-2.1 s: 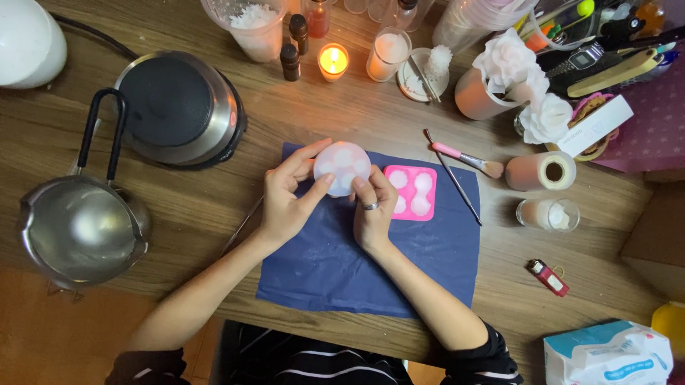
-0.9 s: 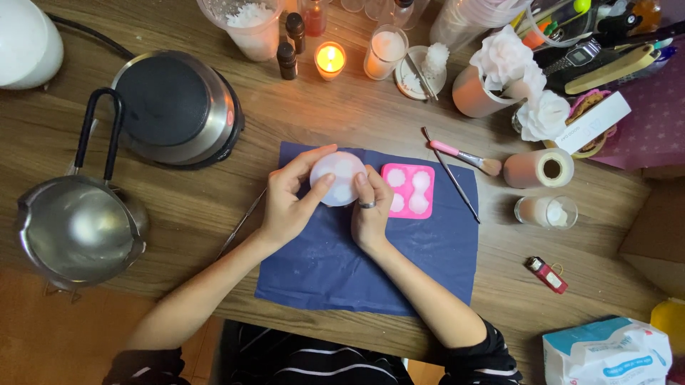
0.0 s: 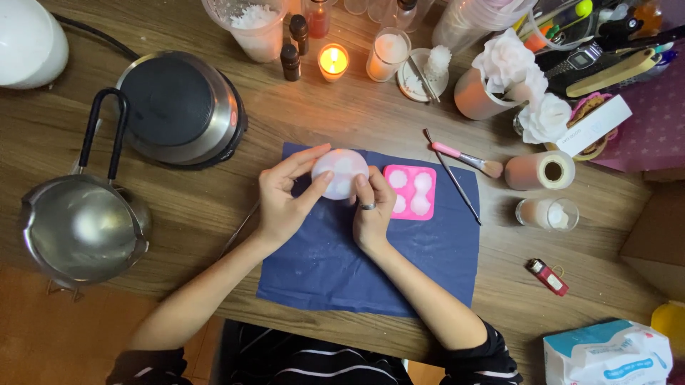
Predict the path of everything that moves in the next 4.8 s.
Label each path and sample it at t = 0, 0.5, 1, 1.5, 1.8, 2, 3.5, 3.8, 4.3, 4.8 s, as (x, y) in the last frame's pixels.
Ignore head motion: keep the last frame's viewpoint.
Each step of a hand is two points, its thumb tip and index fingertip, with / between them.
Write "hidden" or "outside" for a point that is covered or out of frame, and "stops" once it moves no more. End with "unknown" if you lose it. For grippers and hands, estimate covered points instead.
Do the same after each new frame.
round translucent silicone mold: (340, 173) (342, 174) (334, 182) (331, 184) (332, 184) (331, 185) (327, 187) (334, 184) stops
left hand: (330, 173)/(329, 143) (337, 176)/(334, 153) (339, 177)/(336, 156) (330, 170)/(331, 156) (341, 181)/(335, 152) (342, 183)/(336, 153) (338, 180)/(330, 143) (329, 166)/(330, 142) (337, 178)/(334, 142) (331, 188)/(338, 143)
right hand: (359, 175)/(349, 185) (361, 175)/(353, 173) (351, 179)/(346, 179) (346, 180)/(342, 181) (349, 179)/(344, 180) (352, 178)/(344, 180) (356, 177)/(342, 181) (362, 176)/(346, 178) (347, 178)/(344, 178) (343, 184)/(345, 178)

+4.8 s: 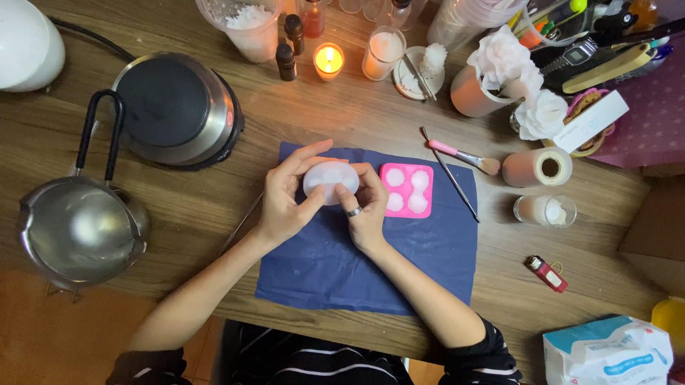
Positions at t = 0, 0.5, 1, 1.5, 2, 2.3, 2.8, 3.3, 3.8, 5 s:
round translucent silicone mold: (331, 182) (330, 178) (326, 181) (341, 170) (335, 174) (331, 176) (324, 178) (326, 171) (330, 167) (323, 149)
left hand: (327, 187)/(333, 142) (328, 183)/(324, 140) (321, 176)/(318, 141) (333, 177)/(331, 142) (331, 176)/(330, 169) (329, 177)/(330, 145) (323, 182)/(318, 143) (325, 172)/(319, 142) (315, 159)/(323, 150) (309, 153)/(310, 143)
right hand: (339, 183)/(341, 177) (337, 184)/(342, 174) (332, 186)/(337, 178) (350, 175)/(353, 167) (339, 179)/(346, 174) (338, 180)/(344, 180) (333, 181)/(336, 184) (338, 179)/(338, 185) (346, 172)/(345, 167) (328, 184)/(340, 144)

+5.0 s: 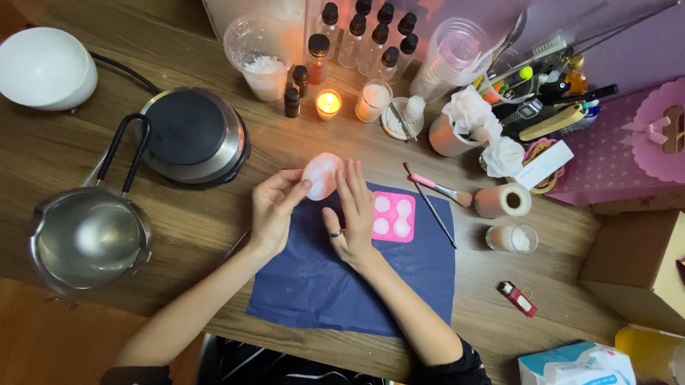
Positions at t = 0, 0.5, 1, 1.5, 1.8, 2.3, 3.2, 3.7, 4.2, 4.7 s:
round translucent silicone mold: (322, 176) (327, 189) (332, 195) (336, 194) (336, 192) (328, 196) (333, 176) stops
left hand: (310, 179)/(310, 171) (317, 185)/(320, 186) (328, 193)/(327, 191) (330, 199)/(330, 198) (330, 200)/(331, 201) (324, 189)/(319, 190) (321, 192)/(304, 176) (323, 200)/(307, 185) (325, 199)/(310, 190) (326, 196)/(311, 195)
right hand: (326, 207)/(338, 172) (324, 210)/(334, 180) (330, 204)/(339, 182) (330, 205)/(343, 186) (329, 206)/(341, 188) (320, 209)/(331, 193) (323, 200)/(337, 182) stops

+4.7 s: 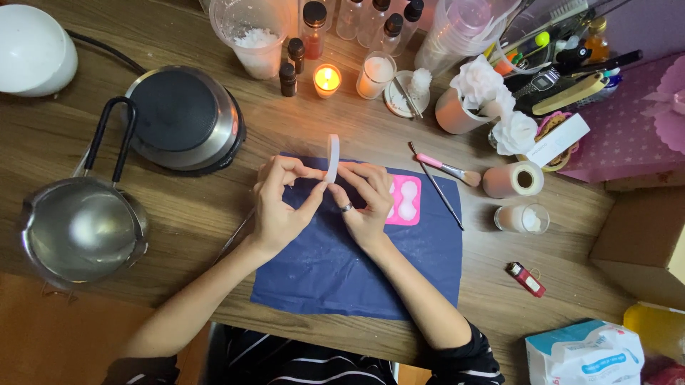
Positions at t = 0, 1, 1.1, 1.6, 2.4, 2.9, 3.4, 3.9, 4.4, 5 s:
left hand: (323, 180)/(307, 179) (321, 183)/(300, 182) (320, 183)/(300, 182) (321, 183)/(301, 182) (328, 185)/(306, 187) (330, 187)/(307, 189) (336, 193)/(306, 182) (322, 188)/(300, 166) (318, 180)/(302, 158) (326, 182)/(308, 158)

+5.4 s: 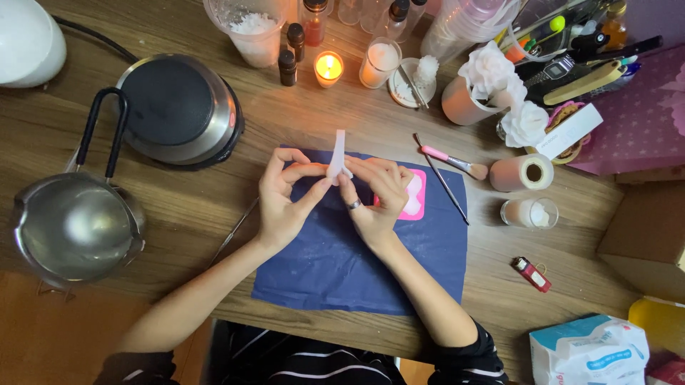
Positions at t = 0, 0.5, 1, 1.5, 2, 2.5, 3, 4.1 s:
round translucent silicone mold: (338, 155) (340, 156) (336, 161) (333, 163) (330, 169) (332, 169) (327, 167) (328, 178)
small white wax flower: (347, 172) (350, 172) (346, 171) (345, 169) (341, 175) (337, 182) (333, 190) (327, 202)
left hand: (328, 181)/(305, 163) (331, 183)/(307, 166) (328, 174)/(300, 157) (326, 174)/(302, 155) (319, 165)/(311, 143) (315, 161)/(320, 144) (312, 156)/(320, 141) (324, 198)/(334, 190)
right hand: (337, 174)/(343, 163) (340, 173)/(344, 167) (338, 170)/(341, 169) (339, 168)/(344, 171) (338, 180)/(332, 178) (336, 188)/(329, 183) (343, 196)/(335, 187) (330, 200)/(330, 197)

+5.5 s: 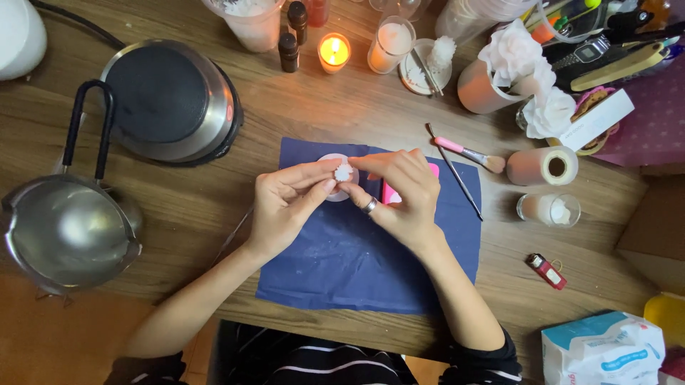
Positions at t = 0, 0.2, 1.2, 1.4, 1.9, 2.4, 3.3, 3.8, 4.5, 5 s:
small white wax flower: (344, 172) (344, 174) (343, 178) (342, 178) (342, 176) (348, 186) (351, 185) (399, 111) (366, 153) (369, 163)
left hand: (338, 183)/(344, 161) (341, 185)/(345, 164) (338, 182)/(344, 162) (337, 180)/(342, 160) (337, 179)/(340, 158) (341, 180)/(345, 155) (342, 194)/(337, 135) (340, 187)/(337, 143) (342, 208)/(348, 146) (345, 210)/(347, 144)
right hand: (343, 180)/(350, 160) (345, 181)/(350, 163) (339, 186)/(342, 164) (340, 184)/(342, 163) (340, 185)/(343, 160) (348, 195)/(348, 177) (358, 184)/(355, 171) (401, 109)/(399, 122) (372, 152)/(372, 153) (376, 156)/(380, 148)

